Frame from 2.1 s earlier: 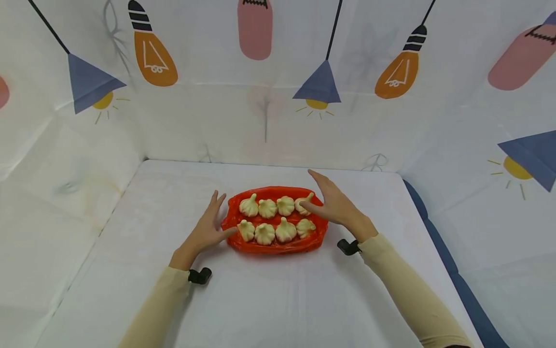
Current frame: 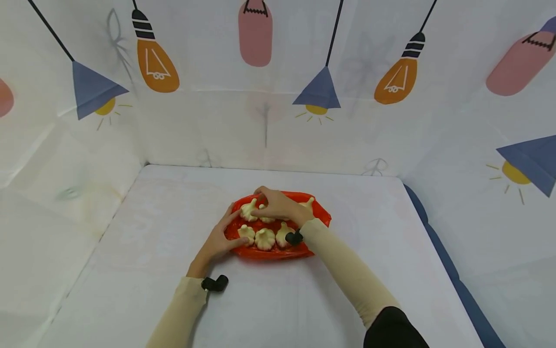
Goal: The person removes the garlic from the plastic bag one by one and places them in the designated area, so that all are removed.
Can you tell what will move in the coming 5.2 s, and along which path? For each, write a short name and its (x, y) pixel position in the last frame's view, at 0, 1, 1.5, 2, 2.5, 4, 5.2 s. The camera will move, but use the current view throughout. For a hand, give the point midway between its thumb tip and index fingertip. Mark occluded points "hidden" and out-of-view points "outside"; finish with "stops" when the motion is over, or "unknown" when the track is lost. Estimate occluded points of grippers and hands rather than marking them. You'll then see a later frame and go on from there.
white garlic bulb: (249, 211) (249, 211) (249, 209) (247, 209) (249, 201) (328, 187) (340, 206)
right hand: (251, 206) (248, 211) (247, 210) (245, 211) (247, 202) (333, 188) (346, 207)

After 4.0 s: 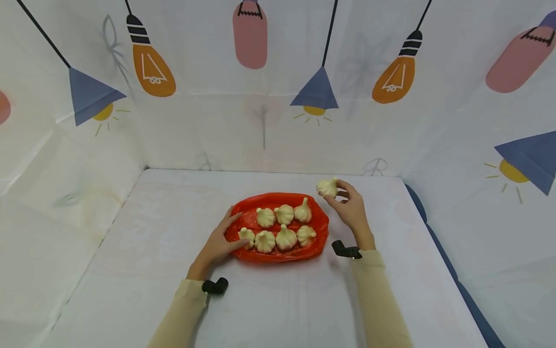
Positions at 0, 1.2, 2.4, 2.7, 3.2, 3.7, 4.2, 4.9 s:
white garlic bulb: (327, 189) (339, 206) stops
right hand: (332, 189) (346, 208) (350, 206) (352, 205) (346, 199) (318, 193) (284, 198) (261, 207)

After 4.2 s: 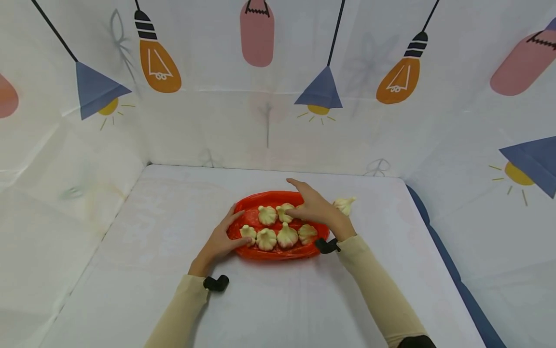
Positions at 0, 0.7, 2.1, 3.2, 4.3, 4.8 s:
white garlic bulb: (267, 215) (267, 215) (266, 214) (273, 199) (348, 187) (369, 195)
right hand: (286, 196) (263, 205) (263, 216) (275, 200) (354, 188) (376, 194)

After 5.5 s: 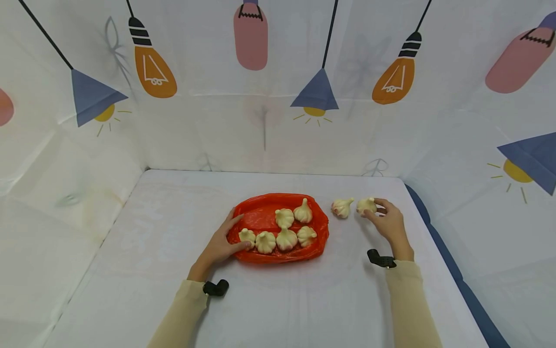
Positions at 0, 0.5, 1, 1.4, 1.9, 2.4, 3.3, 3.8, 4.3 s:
right hand: (373, 206) (369, 210) (365, 210) (364, 210) (364, 209) (368, 207) (333, 196) (307, 196) (291, 202)

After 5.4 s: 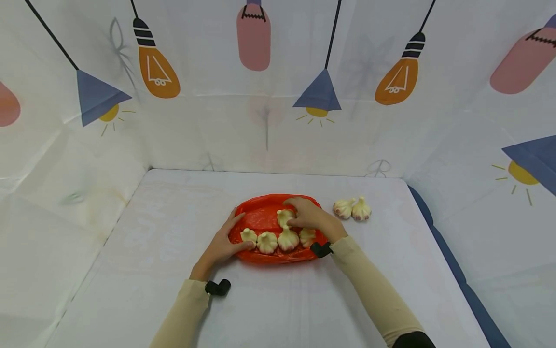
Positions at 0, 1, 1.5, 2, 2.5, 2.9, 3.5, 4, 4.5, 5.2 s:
white garlic bulb: (285, 217) (284, 220) (284, 220) (284, 215) (288, 206) (306, 200) (333, 196) (354, 195) (373, 198) (386, 206)
right hand: (286, 216) (285, 221) (287, 220) (286, 215) (291, 205) (311, 200) (342, 195) (364, 195) (383, 198) (395, 208)

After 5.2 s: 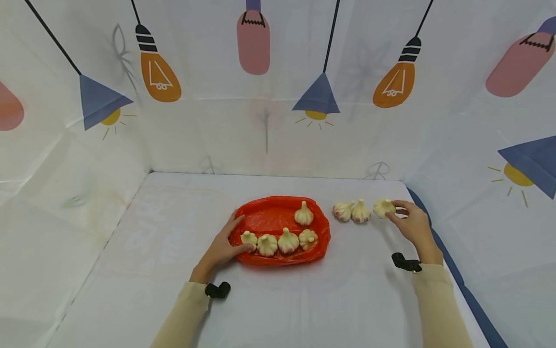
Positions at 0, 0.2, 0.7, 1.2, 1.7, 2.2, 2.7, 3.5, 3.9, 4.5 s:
white garlic bulb: (341, 211) (341, 211) (341, 211) (337, 211) (331, 211) (330, 210) (330, 210) (330, 210) (330, 210) hidden
white garlic bulb: (361, 212) (361, 212) (361, 212) (355, 212) (349, 212) stops
white garlic bulb: (384, 208) (384, 213) (380, 215) (374, 215) (368, 214) stops
right hand: (394, 209) (392, 213) (388, 215) (382, 214) (375, 213) (373, 212) (375, 208) (350, 199) (323, 202) (301, 202)

